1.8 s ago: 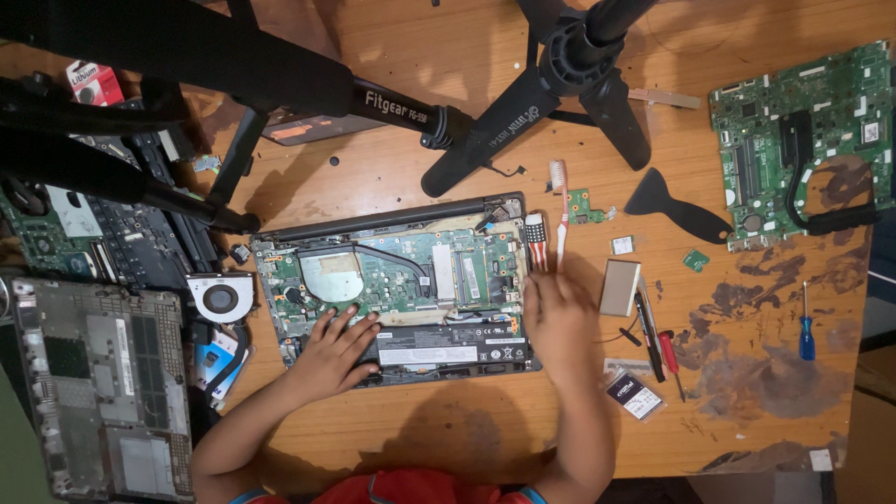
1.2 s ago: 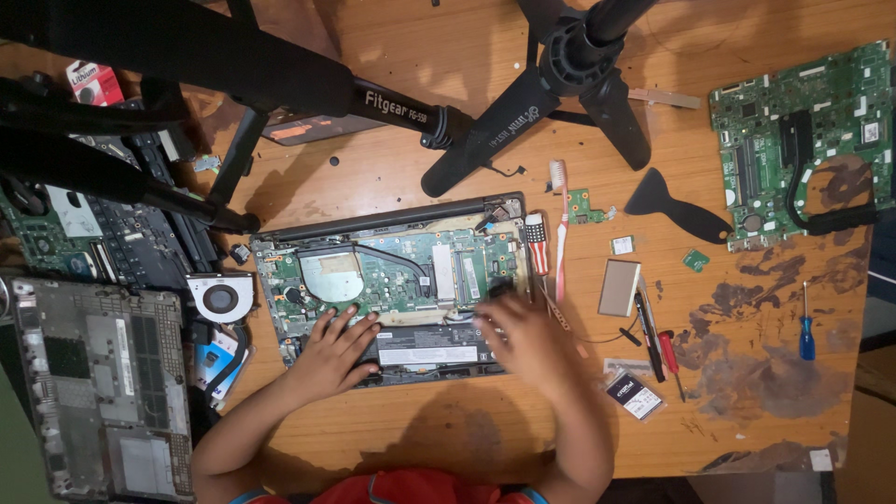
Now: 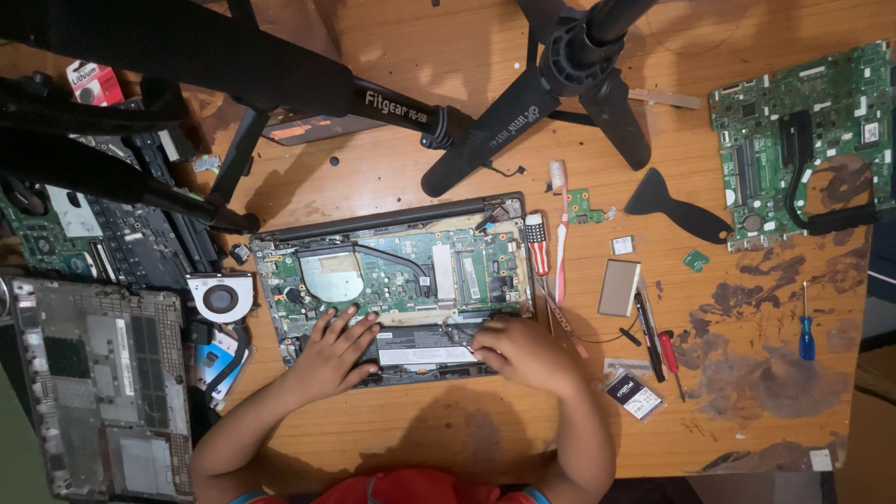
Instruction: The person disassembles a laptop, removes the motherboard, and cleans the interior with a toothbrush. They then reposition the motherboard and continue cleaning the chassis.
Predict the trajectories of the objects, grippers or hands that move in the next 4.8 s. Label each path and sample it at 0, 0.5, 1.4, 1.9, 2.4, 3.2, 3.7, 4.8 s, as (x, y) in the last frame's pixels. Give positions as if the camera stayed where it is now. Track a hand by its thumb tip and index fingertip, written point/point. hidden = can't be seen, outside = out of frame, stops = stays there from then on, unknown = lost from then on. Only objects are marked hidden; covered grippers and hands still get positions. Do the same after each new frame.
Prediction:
right hand: (477, 354)/(480, 350) (523, 269)/(515, 242) (479, 247)/(478, 234) (488, 243)/(480, 231) (495, 235)/(495, 218) (510, 238)/(509, 234) (522, 233)/(519, 228) (426, 292)/(419, 271)

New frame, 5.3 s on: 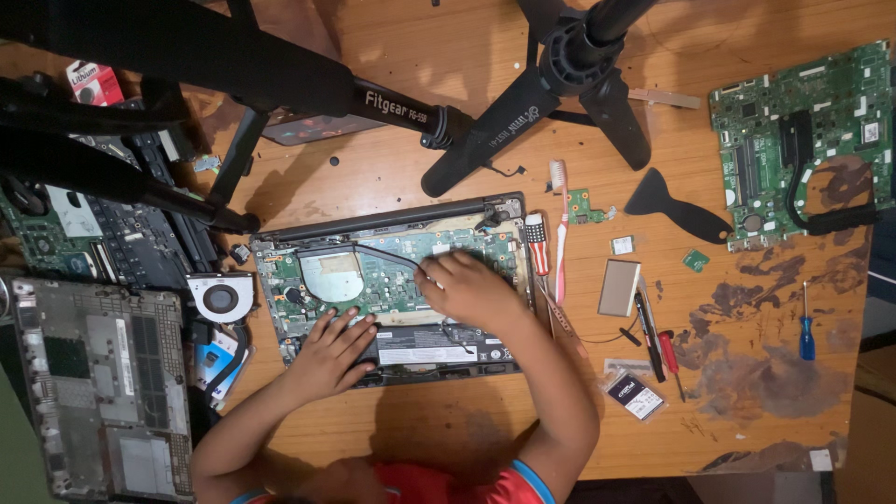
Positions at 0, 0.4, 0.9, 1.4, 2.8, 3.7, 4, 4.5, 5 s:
left hand: (371, 367)/(373, 330) (371, 367)/(372, 330) (371, 367)/(373, 329) (372, 367)/(372, 331) (326, 324)/(316, 298) (312, 317)/(308, 312) (309, 317)/(303, 317) (314, 313)/(310, 310) (304, 312)/(315, 316)

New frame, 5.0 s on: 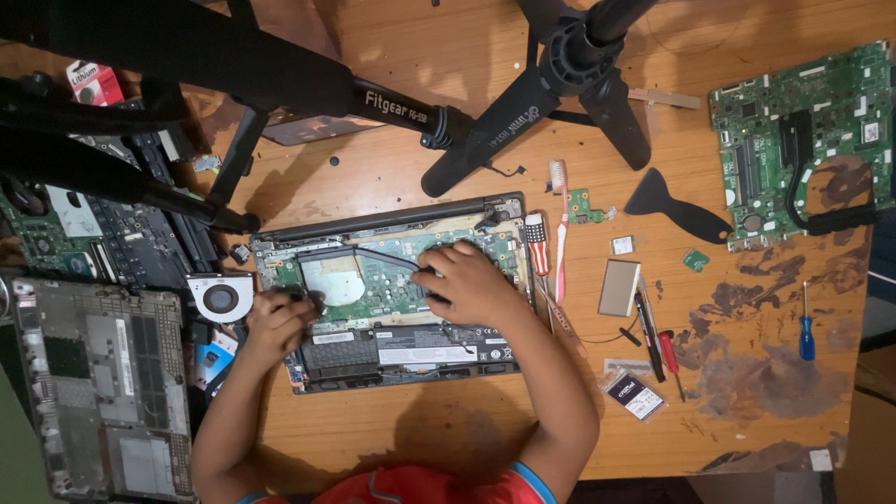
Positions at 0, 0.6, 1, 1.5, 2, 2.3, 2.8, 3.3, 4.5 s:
left hand: (305, 312)/(315, 316) (320, 312)/(310, 309) (313, 315)/(315, 313) (321, 329)/(323, 326) (322, 327)/(315, 321) (322, 328)/(319, 318) (317, 325)/(318, 307) (312, 318)/(313, 309) (323, 322)/(321, 316)
right hand: (430, 301)/(418, 280) (432, 301)/(417, 282) (432, 302)/(417, 284) (430, 303)/(416, 284) (430, 304)/(416, 285) (430, 304)/(416, 285) (430, 303)/(418, 285) (439, 303)/(437, 286) (626, 286)/(628, 283)

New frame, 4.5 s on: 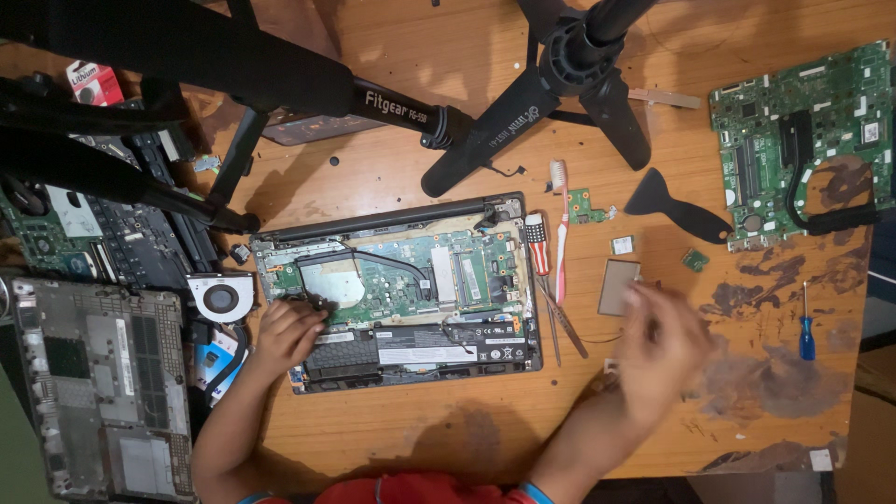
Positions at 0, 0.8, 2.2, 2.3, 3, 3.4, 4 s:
pink and white toothbrush: (561, 231) (590, 238) (412, 333) (405, 338) (370, 399) stops
left hand: (324, 323)/(322, 317) (325, 321)/(319, 316) (345, 335)/(335, 311) (346, 335)/(335, 309) (342, 333)/(335, 312) (344, 337)/(334, 310) (332, 336)/(317, 321)
right hand: (628, 286)/(630, 283) (571, 257)/(585, 259) (419, 359)/(416, 343) (418, 359)/(418, 343) (388, 402)/(372, 393) stops

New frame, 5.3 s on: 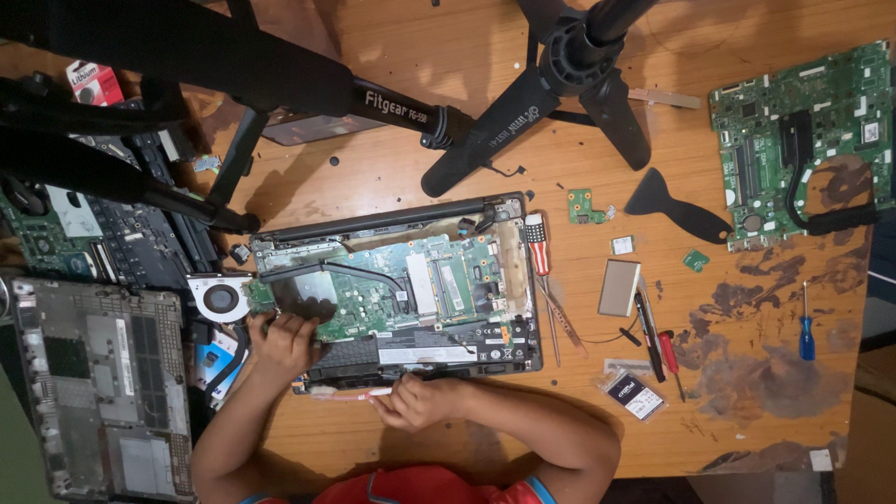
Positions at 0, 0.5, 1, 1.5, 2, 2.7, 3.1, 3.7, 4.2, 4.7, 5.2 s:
green laptop motherboard with foil backing: (377, 290) (374, 287) (374, 288) (375, 298) (357, 319) (343, 330) (345, 335) (389, 371) (383, 383) (375, 298) (384, 270)
pink and white toothbrush: (368, 393) (368, 394) (368, 393) (368, 394) (370, 400) (355, 407) (344, 411) (389, 402) stops
left hand: (326, 333)/(311, 320) (316, 330)/(311, 319) (320, 332)/(312, 320) (324, 339)/(310, 327) (281, 356)/(278, 341) (274, 363)/(265, 346) (276, 368)/(268, 346) (298, 363)/(304, 360) (277, 365)/(296, 360) (209, 318)/(209, 293) (236, 293)/(246, 253)
right hand: (389, 403)/(375, 393) (389, 403)/(374, 393) (388, 403)/(375, 393) (390, 400)/(374, 391) (390, 397)/(375, 393) (395, 376)/(397, 361) (399, 383)/(414, 361) (489, 448)/(488, 389) (484, 409)/(464, 388) (487, 308)/(487, 295) (498, 280)/(495, 278)

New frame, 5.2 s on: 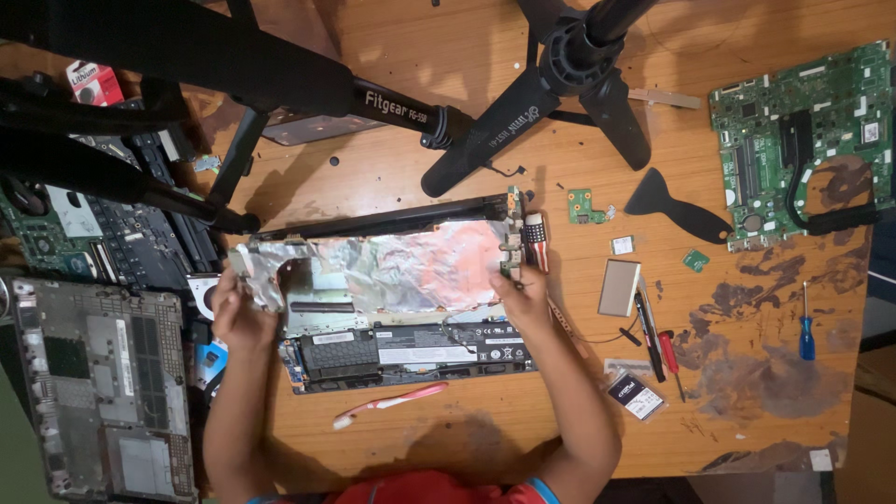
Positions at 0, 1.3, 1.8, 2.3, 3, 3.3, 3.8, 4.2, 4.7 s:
left hand: (236, 294)/(246, 254) (214, 282)/(244, 253) (236, 285)/(255, 271) (243, 281)/(250, 275) stops
right hand: (498, 281)/(494, 278) (542, 272)/(497, 247) (563, 267)/(500, 248) (559, 263)/(499, 244) stops

